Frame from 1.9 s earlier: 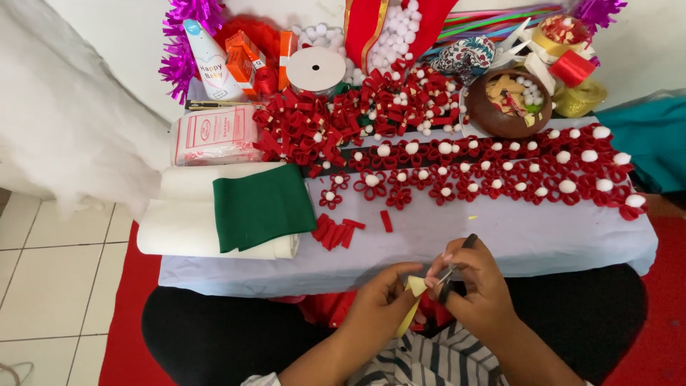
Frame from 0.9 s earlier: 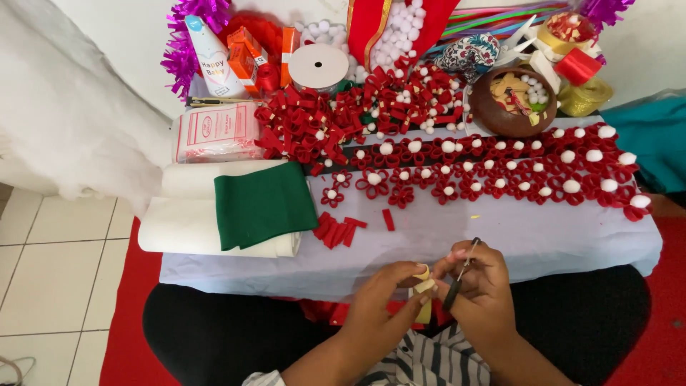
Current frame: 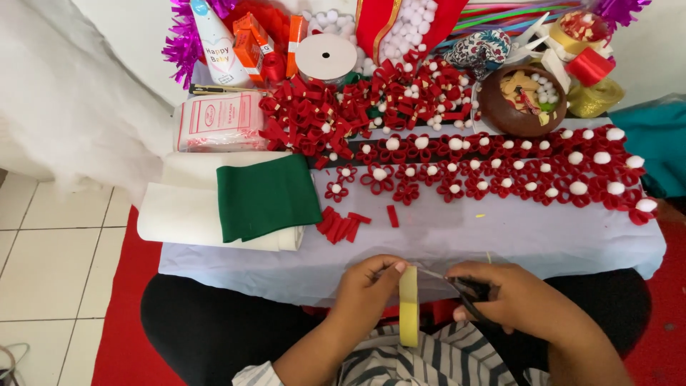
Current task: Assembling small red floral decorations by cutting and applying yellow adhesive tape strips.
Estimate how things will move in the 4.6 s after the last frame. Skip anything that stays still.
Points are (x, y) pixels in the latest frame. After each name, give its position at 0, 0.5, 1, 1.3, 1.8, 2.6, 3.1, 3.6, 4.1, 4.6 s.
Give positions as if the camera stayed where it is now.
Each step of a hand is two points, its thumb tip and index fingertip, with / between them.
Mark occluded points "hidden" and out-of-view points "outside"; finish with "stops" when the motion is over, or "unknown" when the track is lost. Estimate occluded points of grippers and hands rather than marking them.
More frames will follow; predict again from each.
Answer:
small yellow tape strip: hidden hidden hidden (417, 268) (413, 258) (410, 249) stops
left hand: (400, 269)/(409, 271) (409, 279)/(419, 279) (411, 282)/(418, 278) (407, 284)/(416, 268) (399, 297)/(413, 254) (404, 283)/(408, 245) stops
right hand: (461, 316)/(448, 282) (458, 327)/(442, 295) (457, 321)/(442, 295) (460, 315)/(449, 289) (469, 316)/(454, 287) (460, 323)/(444, 300) (455, 320)/(439, 298) stops

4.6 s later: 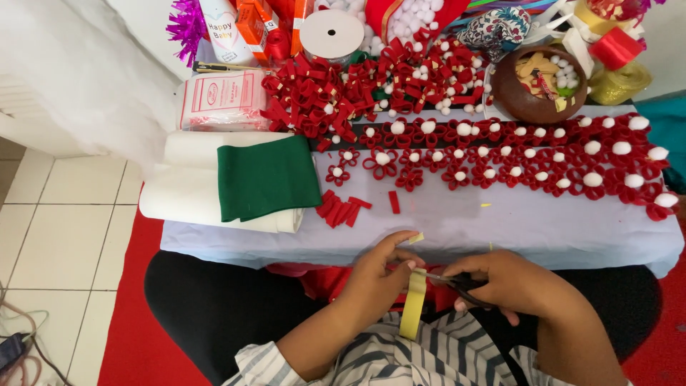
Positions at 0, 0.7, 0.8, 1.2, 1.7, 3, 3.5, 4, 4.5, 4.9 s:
right hand: (462, 308)/(444, 287) (464, 309)/(446, 285) (462, 309)/(446, 285) (461, 310)/(445, 286) (460, 310)/(446, 287) (469, 319)/(451, 289) stops

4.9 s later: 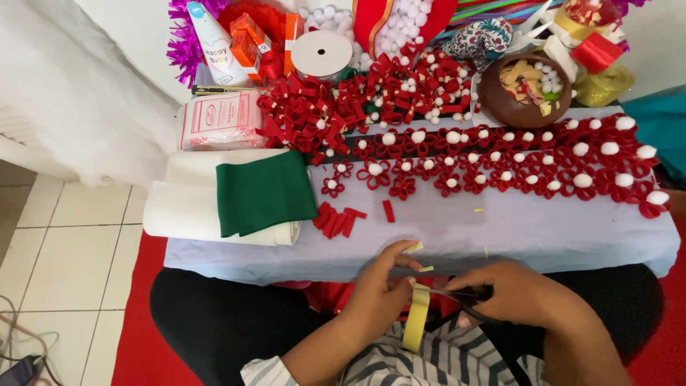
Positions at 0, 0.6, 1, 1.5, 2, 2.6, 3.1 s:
right hand: (470, 328)/(450, 296) (465, 330)/(443, 300) (466, 327)/(446, 297) (464, 324)/(446, 295) (466, 323)/(448, 291) (479, 309)/(454, 280) (484, 310)/(454, 284)

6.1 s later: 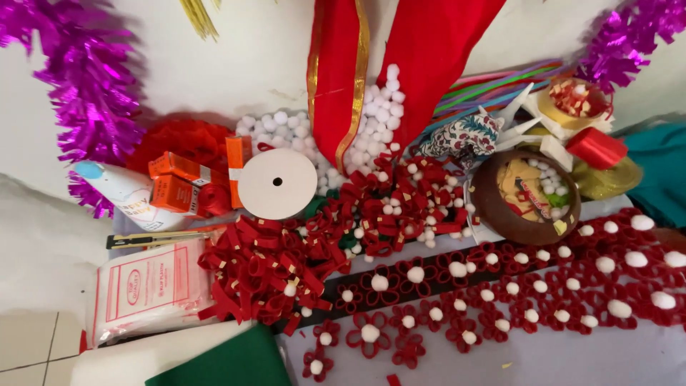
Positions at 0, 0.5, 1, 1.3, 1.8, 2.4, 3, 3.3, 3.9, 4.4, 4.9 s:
small yellow tape strip: hidden hidden hidden (391, 343) (389, 319) (411, 339) (417, 339) (419, 340) (418, 337) stops

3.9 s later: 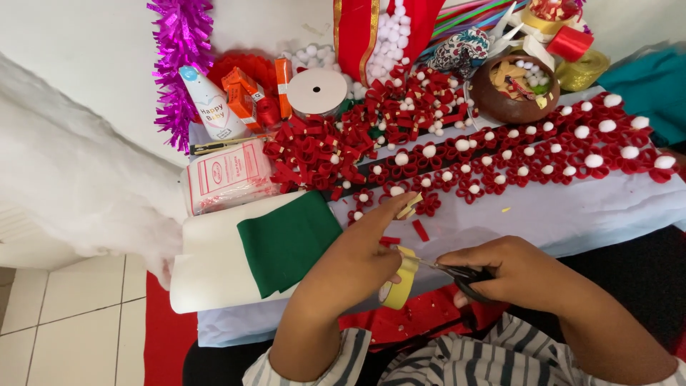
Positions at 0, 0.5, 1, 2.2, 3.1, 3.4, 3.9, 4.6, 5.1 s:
yellow tape roll: (397, 280) (397, 281) (395, 278) (401, 251) (408, 237) (375, 219) (412, 259) (422, 264) (417, 259)
black-handled scissors: (454, 272) (456, 274) (477, 259) (468, 277) (472, 251) (441, 269) (472, 252) stops
small yellow tape strip: (408, 206) (408, 207) (406, 202) (414, 192) (384, 172) (346, 165) (391, 166) (402, 171) (401, 171)
small yellow tape strip: hidden hidden hidden hidden (397, 173) (362, 164) (411, 201) (420, 204) (419, 202)
small yellow tape strip: hidden hidden (431, 236) (420, 257) (401, 256) (371, 250) (400, 273) (407, 275) (404, 270)
left hand: (390, 262)/(414, 199) (389, 259)/(412, 198) (395, 257)/(411, 195) (406, 257)/(417, 187) (384, 222)/(381, 169) (354, 214)/(347, 160) (393, 234)/(388, 161) (403, 236)/(403, 167) (411, 237)/(410, 170)
right hand: (464, 306)/(442, 267) (469, 300)/(443, 266) (482, 285)/(462, 252) (475, 293)/(444, 266) (464, 270)/(455, 225) (436, 286)/(428, 243) (463, 285)/(457, 234) (461, 282)/(458, 234) (458, 286)/(452, 238)

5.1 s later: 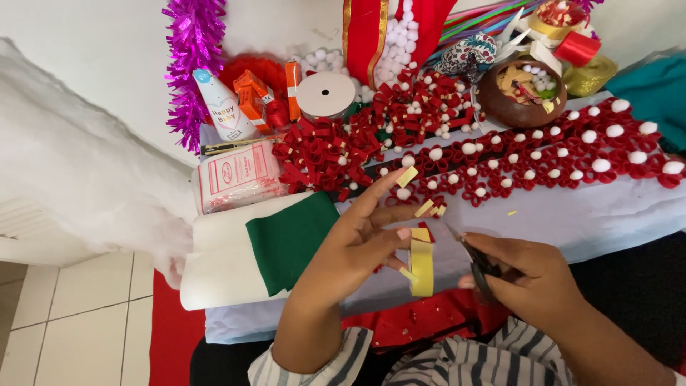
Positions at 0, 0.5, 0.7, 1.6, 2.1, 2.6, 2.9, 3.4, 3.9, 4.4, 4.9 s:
yellow tape roll: (421, 265) (416, 272) (417, 269) (410, 266) (402, 261) (396, 264) (407, 267) (408, 272) (404, 271) (401, 277) (399, 277)
black-handled scissors: (474, 261) (461, 263) (461, 265) (451, 271) (454, 269) (471, 259) (466, 259) (460, 260) (460, 256) (457, 268) (452, 277)
small yellow tape strip: (406, 177) (420, 184) (423, 185) (432, 180) (414, 165) (394, 162) (400, 166) (402, 170) (400, 167) (419, 179) (432, 195)
small yellow tape strip: (423, 208) (424, 221) (424, 224) hidden hidden (403, 208) (410, 212) (412, 215) (411, 215) (417, 227) hidden
small yellow tape strip: (437, 210) (433, 221) (435, 227) (429, 235) (421, 226) (417, 212) (424, 215) (425, 220) (424, 218) hidden hidden
left hand: (415, 242)/(415, 177) (415, 237)/(418, 178) (414, 239)/(420, 181) (413, 233)/(424, 181) (403, 226)/(408, 167) (398, 228)/(390, 161) (402, 234)/(396, 164) (402, 234)/(399, 165) (398, 233)/(398, 165) (402, 244)/(417, 174) (397, 248)/(430, 192)
right hand: (461, 292)/(456, 245) (458, 294)/(453, 249) (458, 296)/(454, 250) (445, 297)/(442, 255) (455, 299)/(445, 259) (465, 287)/(462, 245) (459, 288)/(459, 245) (452, 288)/(452, 244) (455, 285)/(453, 242) (452, 295)/(448, 253) (453, 301)/(438, 262)

